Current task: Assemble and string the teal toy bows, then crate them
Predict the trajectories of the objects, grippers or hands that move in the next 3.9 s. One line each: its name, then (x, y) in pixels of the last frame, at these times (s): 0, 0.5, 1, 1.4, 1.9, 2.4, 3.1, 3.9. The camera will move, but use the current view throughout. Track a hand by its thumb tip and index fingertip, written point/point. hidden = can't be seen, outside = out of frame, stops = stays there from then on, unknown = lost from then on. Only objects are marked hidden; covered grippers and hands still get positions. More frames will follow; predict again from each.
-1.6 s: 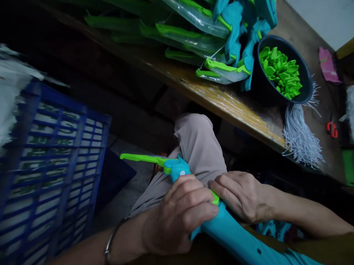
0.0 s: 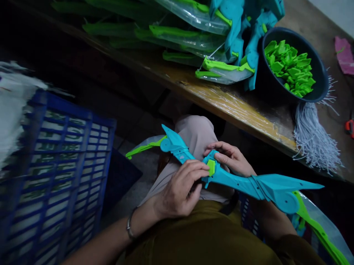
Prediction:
teal toy bow with green tips: (213, 170) (212, 172) (212, 175) (213, 174) (204, 188) (205, 184) stops
small green plastic cap: (211, 168) (209, 170) (206, 177) (206, 180) (213, 190) (210, 191) (205, 185) (206, 183)
left hand: (199, 183)/(210, 176) (206, 174)/(209, 161) (198, 178)/(209, 173) (199, 181)/(208, 172) (205, 197)/(205, 182) unknown
right hand: (214, 155)/(208, 149) (212, 161)/(208, 148) (231, 189)/(234, 197) (210, 193)/(202, 186) (222, 189)/(213, 188) (219, 189)/(213, 193) (212, 184)/(206, 184) (203, 192)/(205, 176)

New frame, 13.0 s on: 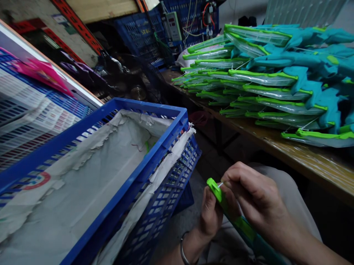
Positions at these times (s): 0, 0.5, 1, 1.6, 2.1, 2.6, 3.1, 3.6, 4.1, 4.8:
teal toy bow with green tips: (260, 247) (251, 243) (240, 239) (241, 239) (227, 226) (224, 221) (218, 217) (220, 214) (219, 212) (222, 207)
white bowstring: (221, 185) (210, 192) (223, 180) (239, 166) (230, 177) (223, 184) (224, 185) hidden hidden (227, 179)
right hand: (230, 183)/(228, 194) (223, 195)/(214, 197) (230, 189)/(215, 182) (256, 147)/(253, 156) (229, 185)/(221, 193) (223, 184)/(229, 195) (228, 189)/(223, 194) (236, 186)/(229, 197) (234, 190)/(223, 181) (232, 183)/(228, 181)

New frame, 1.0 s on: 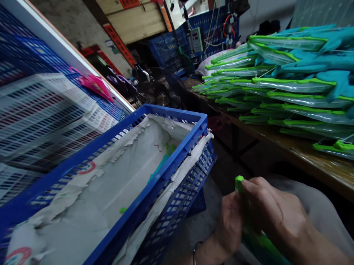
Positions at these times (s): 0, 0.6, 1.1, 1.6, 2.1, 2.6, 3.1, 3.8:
teal toy bow with green tips: (265, 252) (266, 253) (249, 236) (246, 230) (239, 225) (241, 223) (240, 221) (243, 216)
white bowstring: (247, 188) (265, 175) (253, 185) (244, 192) (244, 193) hidden hidden (248, 187)
left hand: (239, 191)/(257, 210) (249, 187)/(251, 181) (247, 188)/(249, 194) (243, 189)/(246, 196) (242, 189)/(243, 200) (246, 188)/(243, 196) (243, 185)/(242, 194) (246, 179)/(243, 191)
right hand: (253, 198)/(238, 188) (285, 157)/(281, 167) (253, 194)/(244, 200) (245, 191)/(251, 204) (250, 198)/(244, 202) (259, 195)/(251, 206) (256, 200)/(243, 189) (253, 192)/(248, 190)

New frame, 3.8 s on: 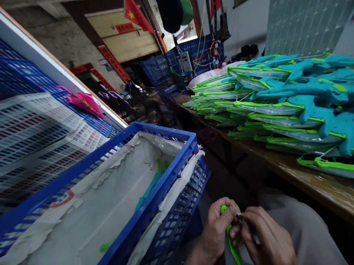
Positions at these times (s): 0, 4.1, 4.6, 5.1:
right hand: (245, 221)/(240, 218) (351, 231)/(347, 240) outside outside

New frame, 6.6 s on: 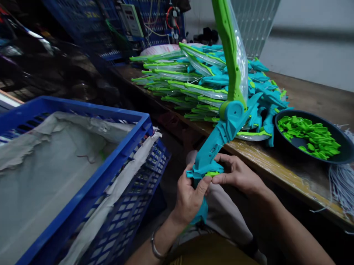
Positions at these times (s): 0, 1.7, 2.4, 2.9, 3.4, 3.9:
teal toy bow with green tips: (204, 172) (190, 147) (218, 187) (220, 199) (223, 217) (224, 212)
small green plastic cap: hidden (288, 131) (261, 165) (227, 209) hidden hidden
left hand: (209, 174)/(203, 173) (194, 142)/(213, 144) (222, 179)/(231, 194) (217, 186)/(229, 204) (228, 203)/(229, 222) (229, 197)/(232, 202)
right hand: (210, 183)/(209, 169) (288, 128)/(287, 128) (233, 201)/(225, 204) (221, 207)/(212, 190) (228, 214)/(226, 216) (229, 224)/(227, 212)

